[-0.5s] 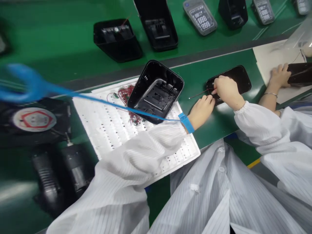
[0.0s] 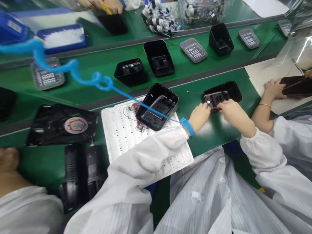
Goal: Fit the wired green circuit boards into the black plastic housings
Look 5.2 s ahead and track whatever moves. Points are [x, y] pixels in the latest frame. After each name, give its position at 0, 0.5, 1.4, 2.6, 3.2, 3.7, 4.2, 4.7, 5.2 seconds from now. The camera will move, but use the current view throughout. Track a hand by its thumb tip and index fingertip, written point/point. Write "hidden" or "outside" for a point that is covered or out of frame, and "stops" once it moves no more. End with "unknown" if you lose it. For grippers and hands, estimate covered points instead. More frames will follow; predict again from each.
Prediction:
black plastic housing: [223, 96] [244, 76] [288, 83] stops
black plastic housing: [157, 107] [157, 104] [203, 94] [208, 94] [208, 94] [208, 94] [207, 91] [202, 91] [203, 90]
black plastic housing: [159, 58] [159, 58] [139, 60] [127, 149] stops
wired green circuit board: hidden hidden hidden [204, 84] [193, 126] [201, 99] [196, 95] [199, 94] [198, 91]
left hand: [208, 111]/[207, 111] [172, 116]/[169, 107] [146, 76]/[141, 68] [126, 184]/[135, 166] [190, 125]/[193, 128] [203, 100]/[201, 106] [197, 106]/[196, 94] [202, 105]/[200, 94] [204, 104]/[201, 95]
right hand: [222, 109]/[217, 110] [238, 89]/[233, 84] [206, 87]/[202, 83] [205, 77]/[206, 79] [192, 126]/[190, 124] [202, 102]/[199, 98] [199, 97]/[196, 98] [201, 95]/[199, 98] [200, 97]/[200, 95]

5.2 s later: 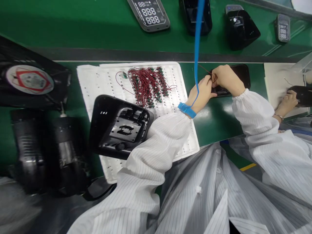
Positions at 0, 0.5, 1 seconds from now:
black plastic housing: [230, 79] [233, 81] [248, 81]
left hand: [217, 94]/[215, 84] [214, 95]/[213, 89] [225, 94]/[224, 86]
right hand: [212, 85]/[214, 83] [216, 87]/[217, 85] [247, 93]/[242, 94]

